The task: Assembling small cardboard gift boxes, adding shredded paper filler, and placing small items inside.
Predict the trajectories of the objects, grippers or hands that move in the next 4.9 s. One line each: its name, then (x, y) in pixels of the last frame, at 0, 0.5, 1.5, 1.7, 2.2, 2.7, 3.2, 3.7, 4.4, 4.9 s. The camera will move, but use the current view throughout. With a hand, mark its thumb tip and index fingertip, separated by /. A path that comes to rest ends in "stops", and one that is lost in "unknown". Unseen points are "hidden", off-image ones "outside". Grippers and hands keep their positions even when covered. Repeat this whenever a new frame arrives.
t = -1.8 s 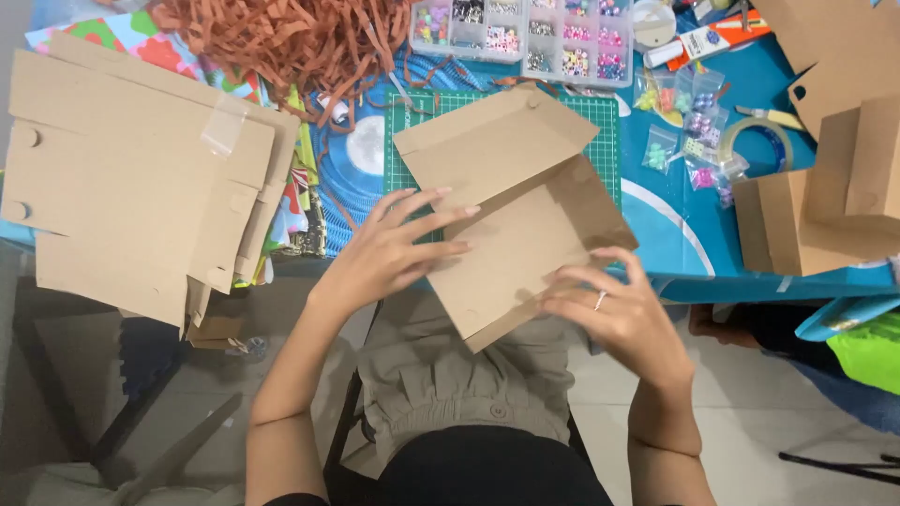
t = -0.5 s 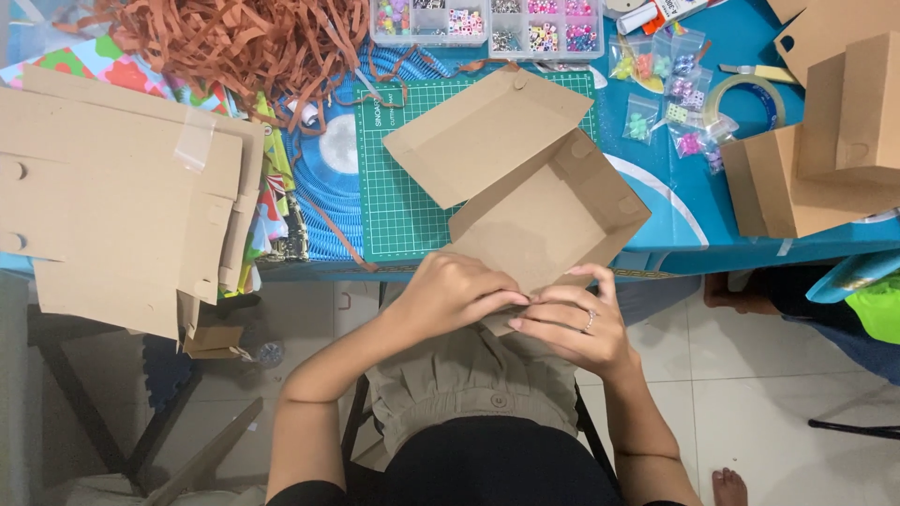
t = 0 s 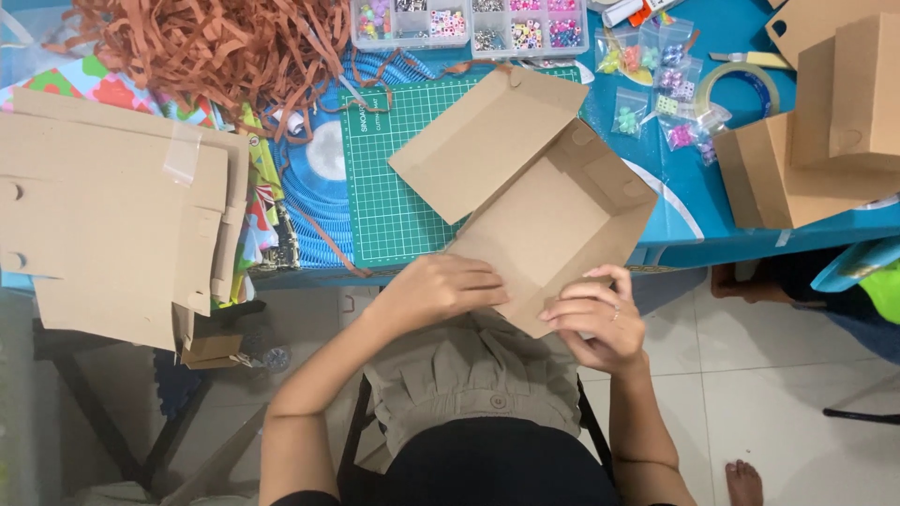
brown cardboard box with hinged lid: (523, 194) (510, 199) (448, 155) (446, 157) (444, 159) (441, 159) (409, 170) (403, 176) stops
left hand: (500, 304)/(503, 296) (503, 327)/(506, 326) (514, 242)/(534, 222) (508, 247)/(531, 231) (494, 251)/(516, 242) (496, 250)/(509, 245) (487, 242)/(507, 235) (487, 240)/(496, 234) (481, 235)/(487, 228) (483, 233)/(494, 229)
right hand: (549, 314)/(547, 324) (520, 273)/(517, 272) (513, 271)/(513, 280) (528, 271)/(516, 272) (519, 264)/(511, 273) (508, 267)/(506, 277) (501, 237)/(505, 254) (506, 243)/(501, 254) (499, 243)/(503, 258) (495, 248)/(505, 261)

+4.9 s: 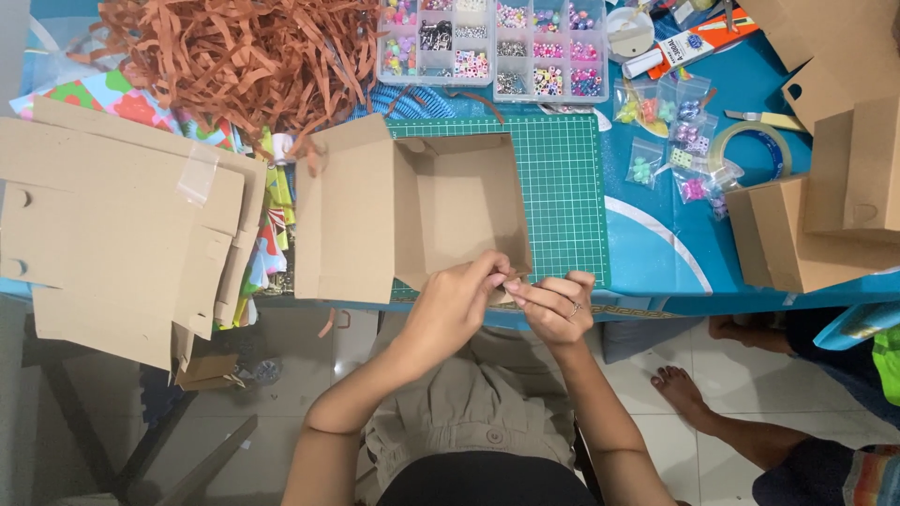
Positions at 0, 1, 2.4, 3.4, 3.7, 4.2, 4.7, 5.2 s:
left hand: (498, 279)/(509, 276) (496, 281)/(519, 271) (499, 284)/(520, 270) (459, 294)/(464, 274) (437, 287)/(447, 275) (426, 287)/(439, 282) (439, 289)/(439, 285) (473, 273)/(472, 271)
right hand: (508, 293)/(516, 305) (515, 287)/(517, 292) (513, 284)/(516, 282) (505, 267)/(499, 267) (503, 262)/(496, 268) (484, 270)/(477, 282) (482, 284)/(475, 296) (479, 294)/(483, 299)

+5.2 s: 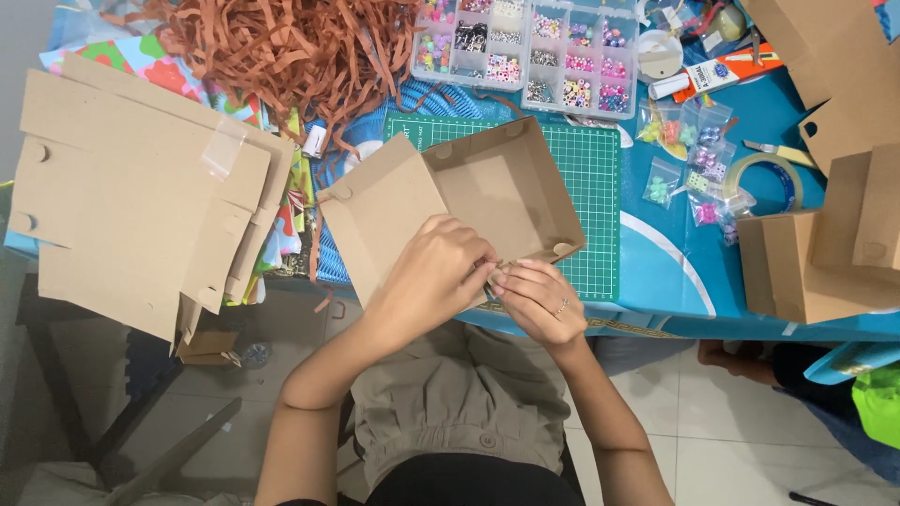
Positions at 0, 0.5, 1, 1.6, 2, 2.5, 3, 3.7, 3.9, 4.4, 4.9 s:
brown cardboard box with hinged lid: (450, 208) (454, 209) (454, 208) (497, 202) (496, 210) (504, 223) (518, 238) (514, 246) (517, 241) (530, 257) (530, 267)
left hand: (488, 269)/(487, 266) (488, 268)/(491, 267) (502, 297)/(497, 263) (469, 284)/(501, 256) (478, 287)/(500, 268) (475, 306)/(502, 293) (476, 211)/(467, 212) (489, 144)/(494, 120) (521, 110)/(529, 82) (601, 129)/(608, 134) (586, 166)/(572, 176)
right hand: (493, 290)/(495, 295) (509, 276)/(502, 282) (509, 270)/(507, 256) (517, 262)/(502, 253) (511, 271)/(499, 263) (519, 255)/(515, 251) (572, 181)/(562, 183) (548, 152)/(536, 136) (569, 141)/(574, 116) (622, 154)/(612, 153) (604, 154)/(607, 161)

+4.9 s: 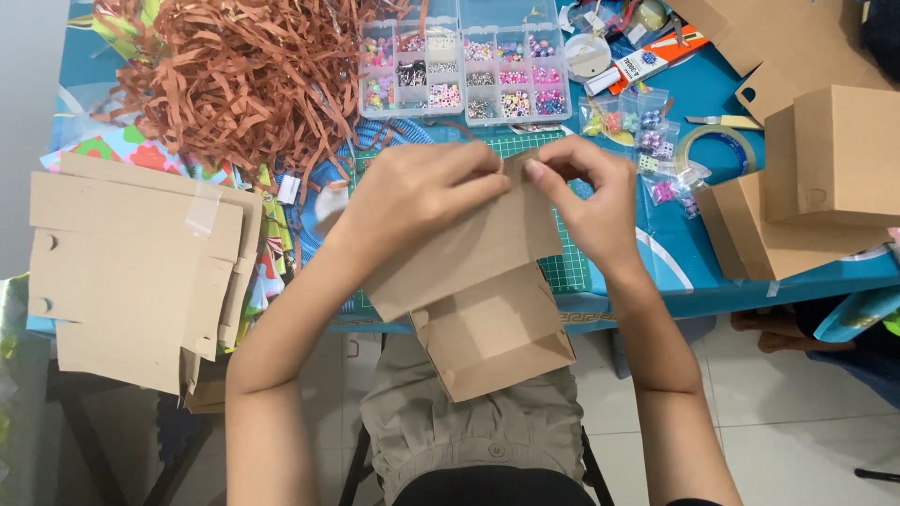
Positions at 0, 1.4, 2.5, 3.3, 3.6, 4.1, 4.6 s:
brown cardboard box with hinged lid: (475, 274) (473, 297) (468, 309) (464, 314) stops
left hand: (498, 176)/(490, 186) (487, 190)/(482, 193) (489, 206)/(486, 207) (481, 211)/(487, 209) (486, 219)/(488, 219) (484, 222)/(481, 223) (487, 221)/(486, 206)
right hand: (526, 162)/(531, 167) (506, 193)/(508, 206) (507, 198)/(508, 204) (513, 208)/(517, 188) (512, 221)/(519, 192) (489, 240)/(500, 221) (497, 239)/(494, 200)

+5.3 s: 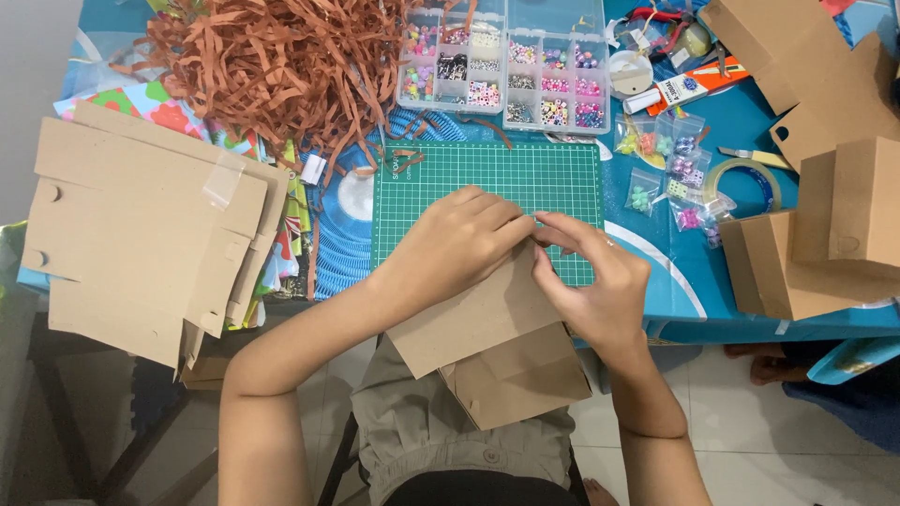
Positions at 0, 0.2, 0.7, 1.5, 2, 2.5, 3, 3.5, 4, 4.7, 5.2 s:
brown cardboard box with hinged lid: (492, 327) (492, 329) (544, 272) (532, 231) (551, 200) (559, 197) (555, 190) (553, 194) (556, 203) (559, 208) (560, 209)
left hand: (516, 232)/(518, 229) (518, 230)/(519, 232) (434, 211)/(418, 159) (454, 166)/(447, 148) (494, 105)/(494, 88) (485, 111)/(486, 96) (486, 115)/(484, 105) (482, 112)/(482, 113) (490, 123)/(484, 123) (485, 116)/(489, 107) (494, 132)/(485, 108)
right hand: (543, 247)/(537, 215) (542, 239)/(540, 216) (637, 157)/(644, 149) (493, 117)/(491, 119) (521, 85)/(523, 114) (516, 76)/(511, 92) (506, 92)/(515, 110) (503, 93)/(501, 111) (503, 103)/(502, 119) (512, 97)/(503, 114) (512, 108)/(504, 113)

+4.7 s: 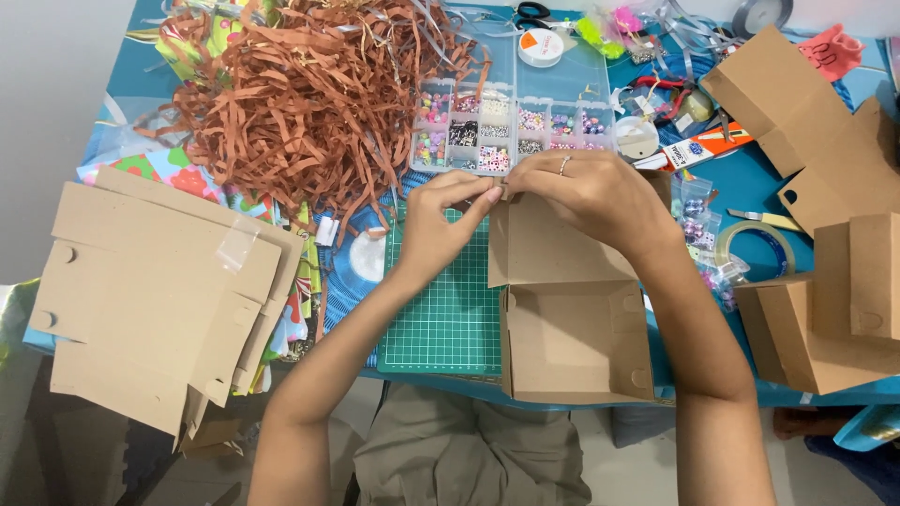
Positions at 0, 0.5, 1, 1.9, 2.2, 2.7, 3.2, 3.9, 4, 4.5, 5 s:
brown cardboard box with hinged lid: (574, 284) (575, 284) (581, 292) (578, 297) (576, 290) (577, 290) (551, 278) (555, 278) (554, 278) (553, 288) (556, 288)
left hand: (498, 192)/(502, 182) (506, 206)/(498, 183) (504, 209)/(505, 188) (501, 210)/(507, 199) (505, 197)/(504, 189) (499, 198)/(503, 199) (487, 188)/(485, 186) (486, 191)/(476, 188) (486, 190)/(474, 188) (474, 193)/(467, 207) (481, 187)/(476, 192)
right hand: (525, 176)/(517, 191) (525, 184)/(518, 190) (534, 187)/(514, 191) (529, 191)/(525, 172) (538, 171)/(536, 176) (519, 178)/(524, 184) (526, 181)/(534, 184) (501, 188)/(510, 194) (502, 188)/(511, 194) (491, 193)/(497, 198) (490, 191)/(496, 196)

